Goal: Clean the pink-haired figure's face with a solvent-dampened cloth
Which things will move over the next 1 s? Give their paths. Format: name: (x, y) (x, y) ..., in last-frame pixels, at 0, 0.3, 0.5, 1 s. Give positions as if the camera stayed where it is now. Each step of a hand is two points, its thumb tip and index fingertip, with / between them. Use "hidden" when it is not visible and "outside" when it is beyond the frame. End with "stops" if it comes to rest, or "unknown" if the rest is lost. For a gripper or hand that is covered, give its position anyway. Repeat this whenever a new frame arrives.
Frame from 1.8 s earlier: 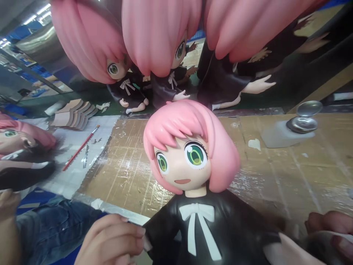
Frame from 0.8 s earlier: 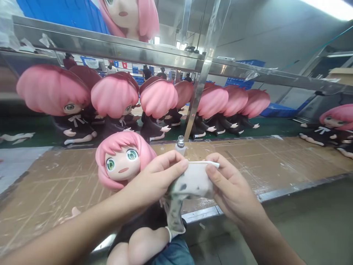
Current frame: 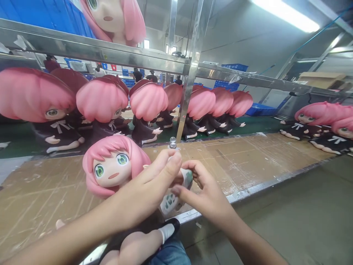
stained white cloth: (176, 191) (181, 200) (187, 200) (185, 194)
left hand: (177, 157)/(180, 158) (185, 162)/(177, 156) (189, 171)/(181, 171) (190, 165)/(178, 175)
right hand: (173, 189)/(179, 172) (190, 165)/(182, 171) (194, 164)/(186, 169) (196, 171)/(190, 173)

